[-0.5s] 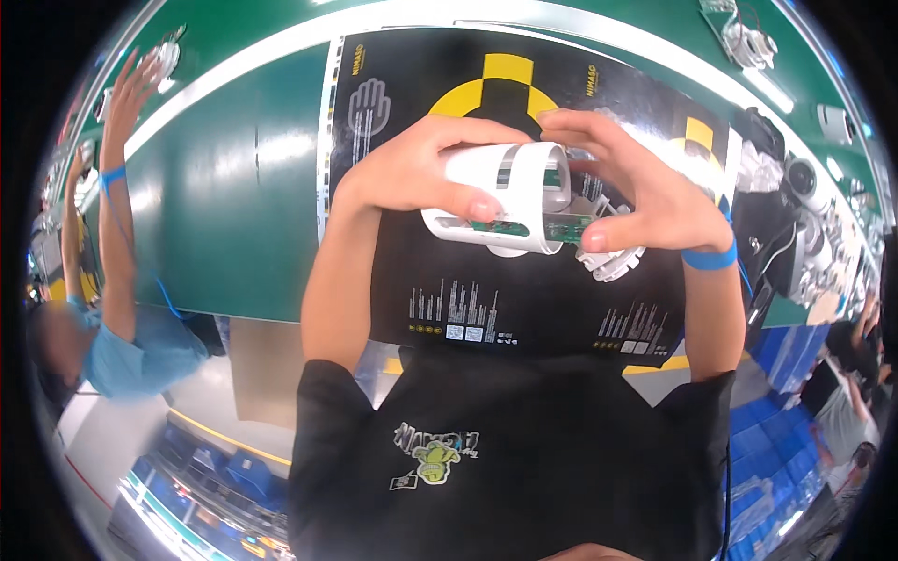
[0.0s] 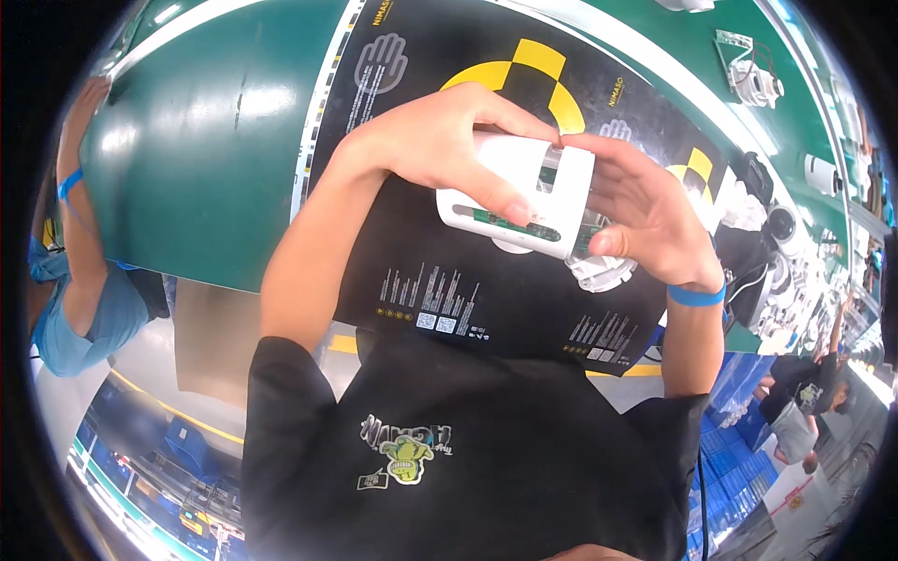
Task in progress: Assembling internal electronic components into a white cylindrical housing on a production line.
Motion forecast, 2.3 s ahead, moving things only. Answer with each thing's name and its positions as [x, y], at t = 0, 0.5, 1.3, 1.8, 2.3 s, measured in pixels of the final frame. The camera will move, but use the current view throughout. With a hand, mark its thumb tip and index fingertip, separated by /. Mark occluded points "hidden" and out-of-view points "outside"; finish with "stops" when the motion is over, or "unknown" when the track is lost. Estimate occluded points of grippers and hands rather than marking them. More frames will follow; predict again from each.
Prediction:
white ribbed plastic insert: [602, 264] [602, 264] [601, 272] [603, 236] [593, 217]
left hand: [502, 228]/[544, 153] [486, 252]/[548, 172] [450, 241]/[532, 142] [471, 256]/[547, 150] [492, 241]/[558, 145]
right hand: [585, 256]/[568, 137] [533, 228]/[512, 83] [603, 308]/[636, 252] [581, 296]/[630, 224] [569, 267]/[602, 161]

